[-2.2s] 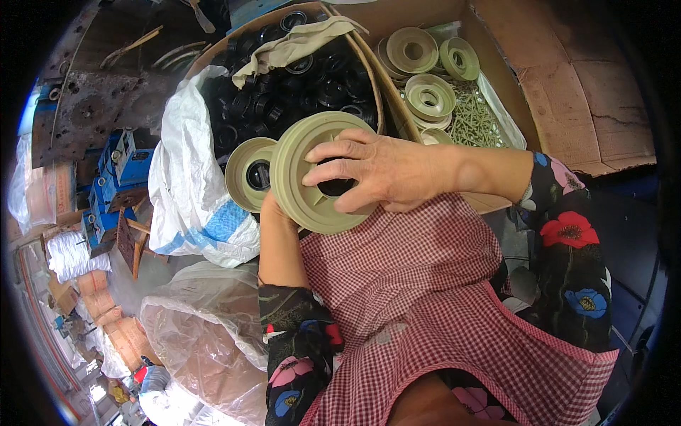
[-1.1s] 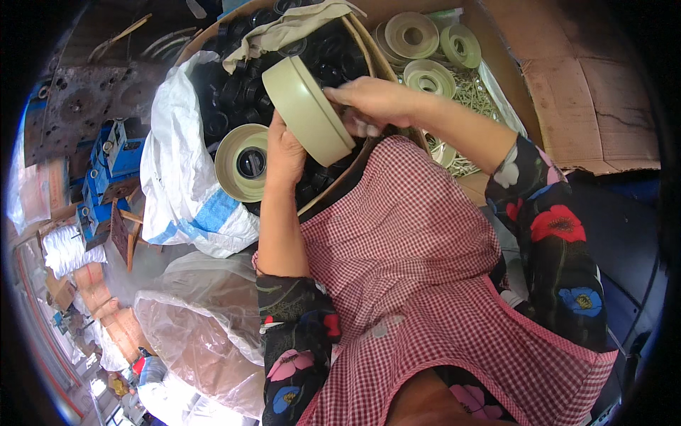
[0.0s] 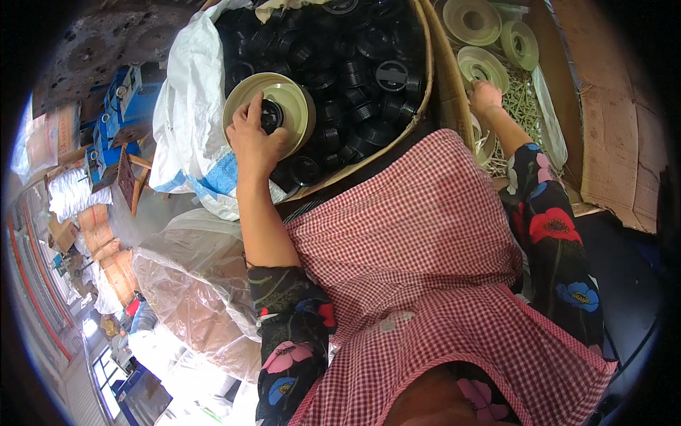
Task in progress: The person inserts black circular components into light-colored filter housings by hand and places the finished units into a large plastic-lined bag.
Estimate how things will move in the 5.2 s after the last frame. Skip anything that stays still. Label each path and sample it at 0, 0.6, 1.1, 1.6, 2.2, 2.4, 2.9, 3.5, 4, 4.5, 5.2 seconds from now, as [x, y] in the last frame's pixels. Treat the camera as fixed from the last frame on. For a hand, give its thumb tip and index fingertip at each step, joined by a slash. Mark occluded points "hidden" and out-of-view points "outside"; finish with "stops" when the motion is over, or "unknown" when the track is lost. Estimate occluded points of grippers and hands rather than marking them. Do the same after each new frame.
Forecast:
beige filter housing: [267, 114] [269, 112] [264, 115] [264, 113] [251, 116] [268, 108] [265, 110] [262, 118] [262, 118] [262, 118] hidden
beige filter housing: [481, 72] [448, 22] [370, 47] [370, 47] [370, 47] [370, 47] [373, 43] [454, 52] [494, 100] [430, 104] [310, 72]
black circular insert: [268, 115] [266, 111] [264, 110] [264, 111] [234, 127] [255, 111] [265, 107] [261, 119] [261, 119] [261, 119] hidden
black circular insert: hidden hidden hidden hidden hidden hidden hidden hidden [383, 78] [369, 71] [330, 52]
left hand: [281, 127]/[260, 96] [279, 118]/[247, 103] [283, 117]/[247, 104] [287, 116]/[252, 113] [252, 115]/[242, 98] [276, 109]/[247, 88] [284, 111]/[253, 91] [386, 93]/[384, 71] [385, 92]/[371, 81] [416, 111]/[403, 72] [267, 86]/[264, 64]
right hand: [472, 90]/[476, 85] [505, 13]/[497, 9] [286, 94]/[304, 88] [287, 90]/[301, 80] [253, 86]/[242, 82] [269, 81]/[266, 90] [355, 72]/[377, 49] [458, 52]/[450, 36] [497, 121]/[490, 90] [448, 166]/[443, 97] [438, 46]/[452, 61]

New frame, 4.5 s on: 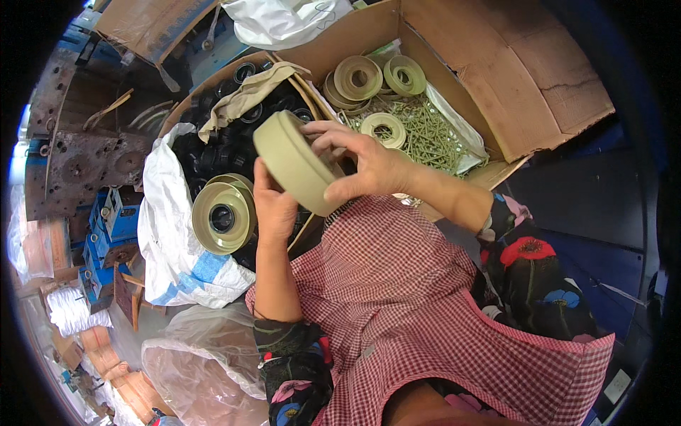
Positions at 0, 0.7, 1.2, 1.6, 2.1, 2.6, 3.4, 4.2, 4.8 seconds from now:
beige filter housing: [299, 163] [236, 172] [220, 205] [220, 197] [218, 202] [218, 202] [218, 202] hidden hidden
beige filter housing: [390, 171] [390, 171] [412, 183] [419, 188] [369, 127] [316, 136] [189, 180] [209, 206] [210, 204]
beige filter housing: [383, 132] [383, 132] [383, 132] [383, 132] [383, 132] [383, 132] [383, 132] [383, 146] [318, 110]
black circular insert: [282, 159] [243, 155] [219, 204] [218, 203] [216, 202] [216, 202] hidden hidden hidden
black circular insert: hidden hidden hidden hidden [302, 127] [268, 136] [196, 161] [209, 203] [209, 205]
left hand: [308, 173]/[293, 151] [215, 188]/[211, 174] [231, 207]/[206, 195] [226, 176]/[203, 172] [311, 131]/[302, 131] [318, 134]/[310, 122] [197, 192]/[180, 180] [220, 209]/[203, 187] [255, 164]/[240, 151]
right hand: [332, 196]/[314, 155] [317, 120]/[336, 126] [401, 179]/[399, 160] [419, 205]/[423, 190] [389, 140]/[379, 128] [357, 170]/[337, 127] [340, 109]/[347, 116] [375, 144]/[385, 142] [332, 95]/[326, 90]

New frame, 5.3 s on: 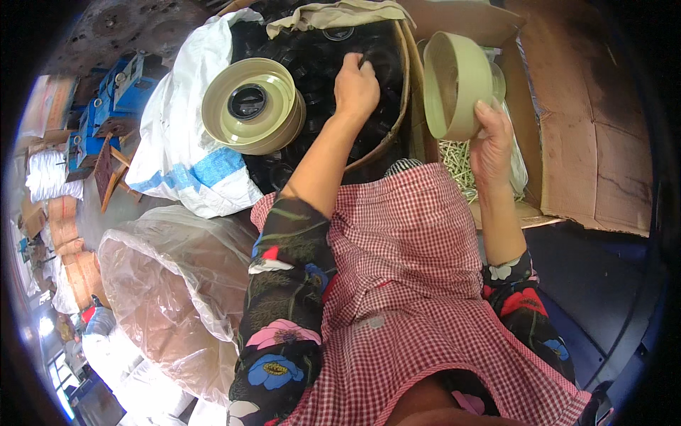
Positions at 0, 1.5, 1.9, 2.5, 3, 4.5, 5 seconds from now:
beige filter housing: [458, 86] [355, 80] [248, 85] hidden hidden hidden hidden
stack of beige filter housings: [277, 117] [277, 117] [277, 117] [220, 120] [299, 185] [316, 196] [311, 192]
black circular insert: [364, 60] hidden [235, 75] hidden hidden hidden hidden
left hand: [374, 68]/[370, 61] [351, 78]/[353, 74] [249, 85]/[217, 69] [205, 150]/[193, 136] [260, 221]/[261, 201] [298, 245]/[289, 223] [289, 248]/[282, 224]
right hand: [480, 101]/[467, 84] [397, 80]/[405, 95] [304, 59]/[304, 78] [256, 103]/[260, 93] [330, 187]/[342, 140] [353, 234]/[373, 170] [356, 245]/[368, 155]

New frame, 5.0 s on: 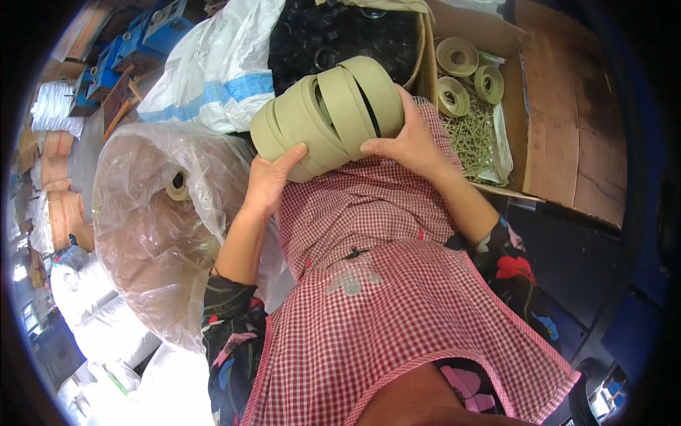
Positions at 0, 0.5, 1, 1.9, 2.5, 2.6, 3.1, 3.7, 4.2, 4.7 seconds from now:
stack of beige filter housings: [327, 118] [331, 120] [270, 105] [190, 240] [186, 222] [187, 223] [181, 216] hidden hidden hidden
beige filter housing: [456, 56] [456, 56] [456, 56] [456, 56] [456, 56] [456, 56] [456, 56] [456, 56] [456, 56] [487, 71]
left hand: [304, 146]/[298, 135] [313, 149]/[306, 133] [259, 125]/[273, 100] [193, 255]/[199, 238] [190, 235]/[199, 222] [188, 236]/[198, 224] [177, 223]/[194, 237] [151, 191]/[156, 192] [317, 84]/[307, 58] [345, 96]/[317, 75]
right hand: [365, 145]/[385, 84] [369, 113]/[384, 83] [343, 105]/[358, 29] [209, 238]/[197, 218] [202, 255]/[201, 226] [200, 256]/[199, 228] [201, 262]/[194, 239] [414, 115]/[415, 106] [479, 92]/[496, 105] [506, 82]/[508, 76]

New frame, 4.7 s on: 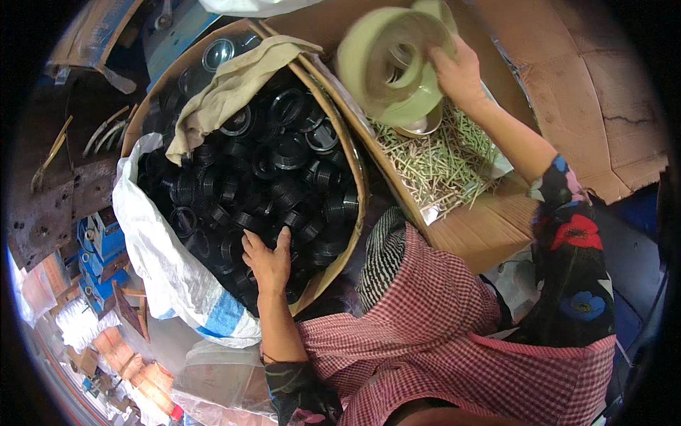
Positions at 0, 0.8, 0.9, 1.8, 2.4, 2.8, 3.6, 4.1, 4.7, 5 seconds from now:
beige filter housing: [392, 64] [184, 129] stops
beige filter housing: hidden [258, 216] [257, 217] [272, 212] [226, 305] stops
beige filter housing: hidden [355, 73] [365, 67] [199, 363] stops
beige filter housing: hidden [396, 68] [396, 68] [208, 199] [194, 371] stops
beige filter housing: hidden hidden hidden [364, 76] [420, 46] [200, 156] [214, 284] stops
beige filter housing: [436, 16] [436, 16] [436, 16] [436, 16] hidden hidden [239, 298] [225, 377] [237, 384] [237, 374]
beige filter housing: [418, 120] [418, 120] [418, 120] [418, 120] [447, 105] [318, 288] [282, 368] stops
black circular insert: hidden hidden hidden hidden [263, 261] [258, 303] [209, 393] hidden hidden hidden
left hand: [284, 232]/[245, 230] [295, 251]/[289, 238] [294, 250]/[287, 235] [294, 258]/[280, 242] [275, 256]/[255, 245] [276, 273]/[266, 278] [218, 313]/[214, 311] [219, 308]/[216, 281] [221, 309]/[236, 282] [220, 311]/[238, 284]
right hand: [424, 47]/[419, 34] [364, 105]/[371, 86] [374, 93]/[385, 80] [406, 94]/[387, 77] [446, 81]/[440, 77] [315, 138]/[279, 133] [242, 270]/[244, 239] [262, 353]/[226, 330] [223, 323]/[214, 291] [236, 288]/[243, 267]

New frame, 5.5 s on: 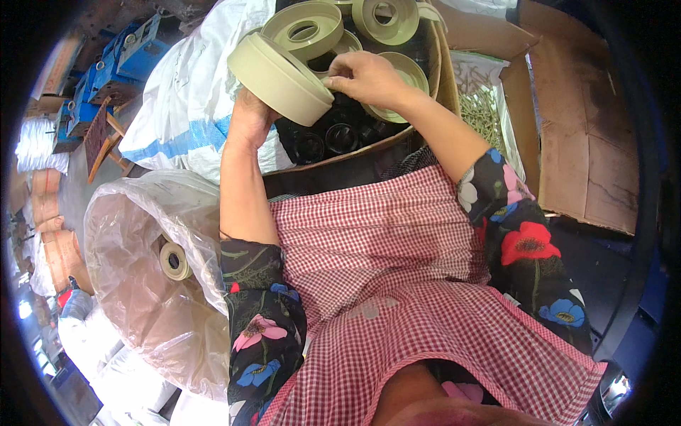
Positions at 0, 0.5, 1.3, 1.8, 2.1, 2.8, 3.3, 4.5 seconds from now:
beige filter housing: [346, 46] [334, 41] [334, 54] [334, 57] [303, 74] [305, 63] [306, 121] [302, 116]
beige filter housing: [280, 79] [302, 130] [315, 126] [315, 126] [315, 126] [315, 126] hidden hidden
beige filter housing: [397, 85] [397, 85] [397, 85] [397, 85] [397, 85] [397, 85] [394, 42] [366, 62]
black circular insert: hidden hidden hidden [313, 57] [326, 65] hidden hidden hidden
left hand: [268, 67]/[282, 70] [315, 132]/[295, 116] [311, 50]/[316, 44] [332, 64]/[316, 49] [285, 73]/[299, 62] [305, 62]/[304, 62] [335, 113]/[317, 101] [377, 64]/[370, 61]
right hand: [327, 83]/[337, 72] [354, 32]/[354, 25] [361, 33]/[350, 44] [342, 45]/[332, 39] [323, 85]/[309, 55] [350, 56]/[364, 63] [372, 53]/[379, 47] [394, 38]/[376, 34]

